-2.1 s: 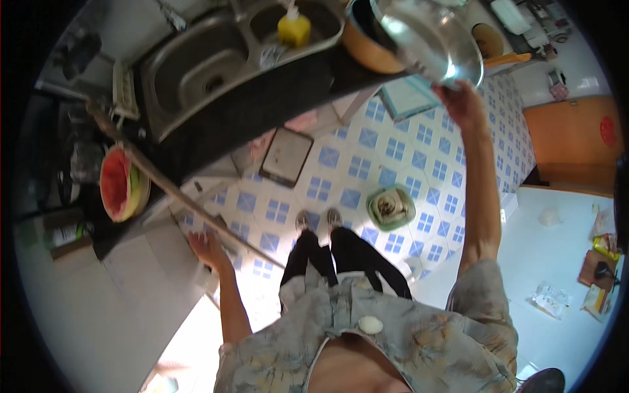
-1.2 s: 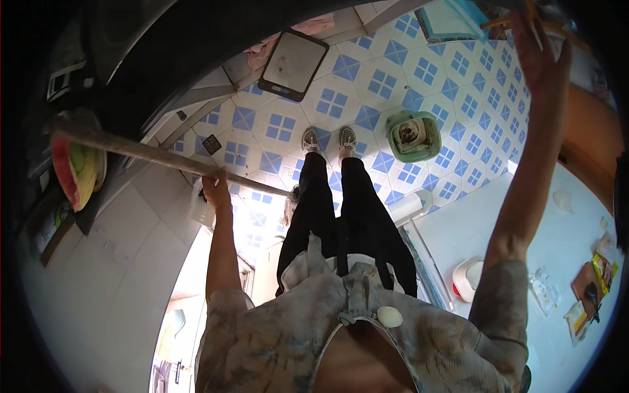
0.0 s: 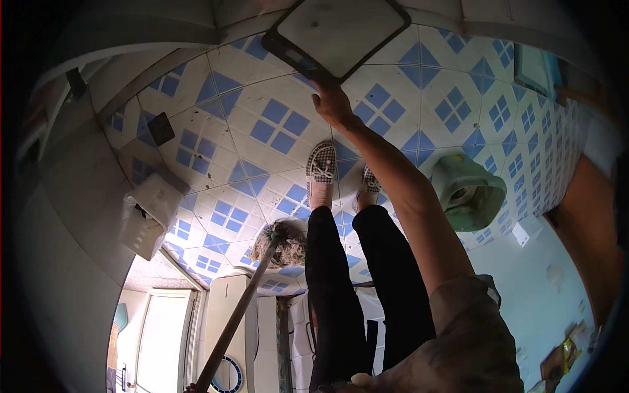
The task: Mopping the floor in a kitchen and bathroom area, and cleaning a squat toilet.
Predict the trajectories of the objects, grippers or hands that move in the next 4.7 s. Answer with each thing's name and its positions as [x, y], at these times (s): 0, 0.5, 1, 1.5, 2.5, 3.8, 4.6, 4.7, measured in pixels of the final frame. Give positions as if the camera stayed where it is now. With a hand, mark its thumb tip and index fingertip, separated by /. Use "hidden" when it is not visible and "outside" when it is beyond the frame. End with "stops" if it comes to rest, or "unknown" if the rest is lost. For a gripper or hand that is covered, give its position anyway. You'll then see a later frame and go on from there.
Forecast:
black-rimmed cutting board: [336, 31] [334, 14] [418, 10] [472, 192] [532, 293] [487, 212] stops
wooden-handled mop: [239, 312] [246, 302] [217, 349] outside outside outside outside outside
left hand: outside outside [182, 381]/[181, 372] [174, 374]/[182, 368] [159, 366]/[169, 355] [202, 337]/[201, 327] [432, 342]/[421, 331] [438, 345]/[428, 334]
right hand: [312, 92]/[310, 76] [318, 78]/[318, 73] [455, 58]/[460, 53] [518, 209]/[508, 201] [502, 292]/[508, 292] [435, 244]/[435, 234] unknown

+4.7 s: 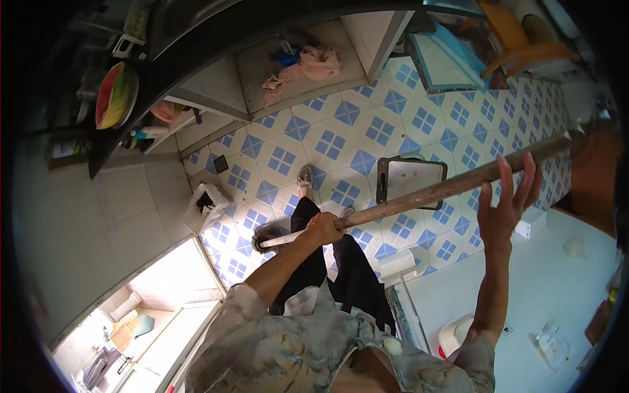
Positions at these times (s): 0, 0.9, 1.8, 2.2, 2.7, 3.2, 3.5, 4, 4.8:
wooden-handled mop: [393, 207] [372, 228] [296, 189] [308, 220] [294, 196] [279, 155] [284, 163] [289, 164] [283, 174]
left hand: [343, 230]/[337, 227] [404, 257]/[401, 251] [290, 194]/[295, 188] [321, 270]/[324, 266] [298, 216]/[297, 212] [264, 134]/[266, 129] [274, 164]/[276, 160] [278, 163]/[279, 160] [278, 176]/[279, 171]
right hand: [488, 180]/[498, 162] [522, 333]/[529, 318] [328, 302]/[337, 277] [365, 363]/[373, 346] [347, 321]/[355, 320] [311, 222]/[319, 231] [349, 263]/[353, 273] [345, 252]/[349, 269] [353, 286]/[356, 301]

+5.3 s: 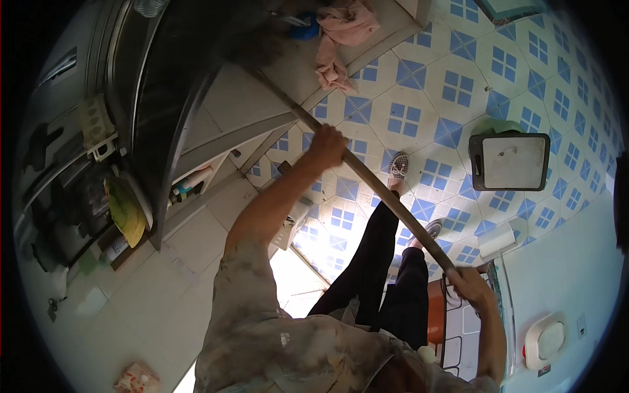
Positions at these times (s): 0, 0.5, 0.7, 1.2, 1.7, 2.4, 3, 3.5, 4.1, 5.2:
wooden-handled mop: [352, 160] [333, 150] [334, 157] [349, 198] [382, 248] [365, 214] [347, 250] [347, 199] [343, 267] [377, 225]
left hand: [338, 155]/[338, 150] [316, 141]/[315, 136] [317, 142]/[317, 136] [337, 190]/[340, 183] [386, 261]/[387, 255] [355, 205]/[356, 202] [373, 290]/[372, 282] [335, 193]/[336, 187] [387, 312]/[383, 312] [377, 223]/[378, 217]
right hand: [450, 271]/[454, 287] [416, 253]/[424, 269] [412, 262]/[420, 271] [418, 314]/[423, 318] [463, 356]/[466, 360] [441, 323]/[445, 330] [467, 373]/[470, 379] [431, 311]/[437, 320] [475, 381]/[481, 380] [470, 332]/[478, 332]

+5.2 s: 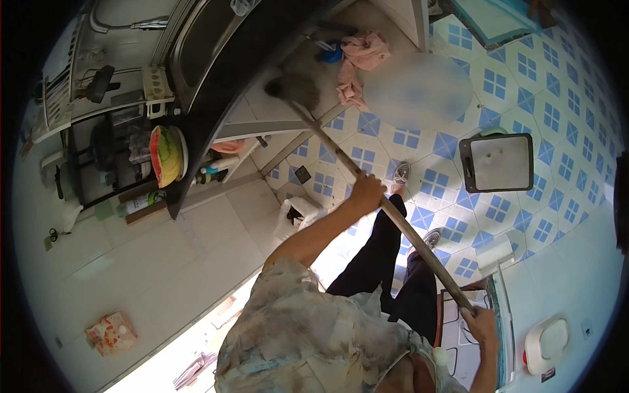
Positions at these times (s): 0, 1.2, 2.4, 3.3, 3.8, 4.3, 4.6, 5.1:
wooden-handled mop: [376, 196] [361, 192] [329, 169] [326, 167] [314, 175] [314, 161] [319, 155] [309, 168]
left hand: [378, 200]/[378, 194] [335, 166]/[344, 170] [332, 146]/[329, 152] [316, 138]/[315, 142] [309, 154]/[308, 159] [321, 152]/[313, 152] [324, 142]/[320, 144] [306, 151]/[303, 153]
right hand: [464, 311]/[473, 316] [406, 331]/[423, 303] [357, 299]/[363, 287] [363, 275]/[367, 276] [359, 301]/[365, 292] [359, 302]/[366, 294] [354, 299]/[360, 293] [357, 308]/[363, 300]

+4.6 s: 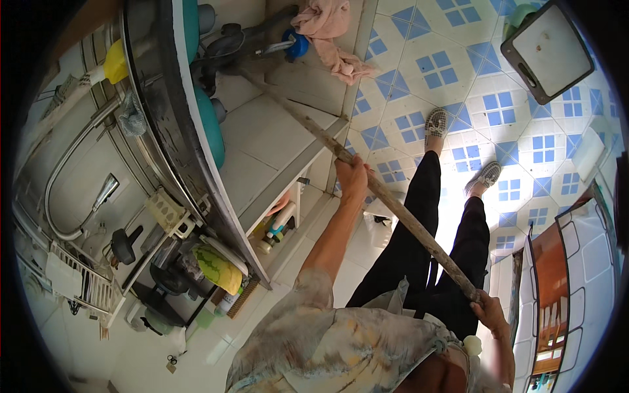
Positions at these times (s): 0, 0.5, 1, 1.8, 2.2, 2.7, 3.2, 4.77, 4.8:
wooden-handled mop: [361, 171] [359, 197] [365, 189] [358, 199] [360, 189] [372, 160] [362, 193] [376, 193] [367, 197]
left hand: [357, 153]/[355, 157] [345, 174]/[344, 178] [350, 167]/[353, 173] [346, 173]/[348, 178] [353, 168]/[352, 172] [359, 135]/[358, 138] [352, 168]/[353, 173] [349, 158]/[352, 164] [345, 164]/[348, 169]
right hand: [471, 304]/[476, 292] [475, 320]/[480, 305] [482, 307]/[488, 293] [480, 313]/[486, 299] [475, 318]/[481, 302] [469, 299]/[471, 288] [453, 316]/[457, 307] [463, 318]/[466, 300] [465, 322]/[469, 302]

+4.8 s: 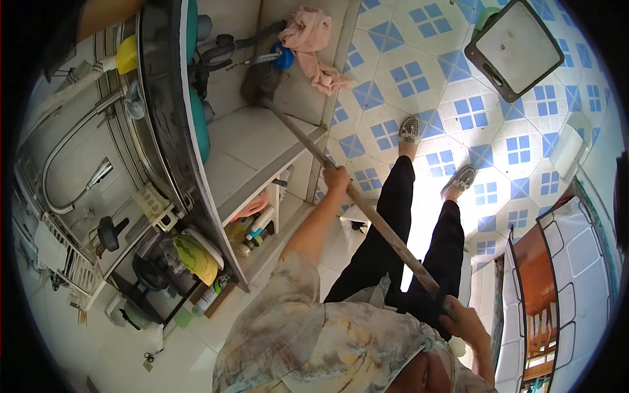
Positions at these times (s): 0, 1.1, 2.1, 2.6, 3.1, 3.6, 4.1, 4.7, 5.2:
wooden-handled mop: [352, 193] [376, 172] [363, 166] [362, 181] [354, 167] [359, 156] [365, 167] [379, 211] [355, 172]
left hand: [337, 167]/[339, 172] [365, 143]/[364, 147] [357, 143]/[358, 149] [357, 164]/[354, 167] [341, 147]/[342, 152] [354, 135]/[352, 138] [356, 139]/[352, 142] [383, 196]/[386, 201] [344, 150]/[345, 154]
right hand: [444, 317]/[448, 298] [454, 292]/[455, 293] [454, 276]/[461, 281] [472, 289]/[480, 295] [445, 268]/[448, 284] [447, 283]/[449, 294] [445, 287]/[447, 299] [485, 349]/[484, 354] [463, 280]/[473, 291]

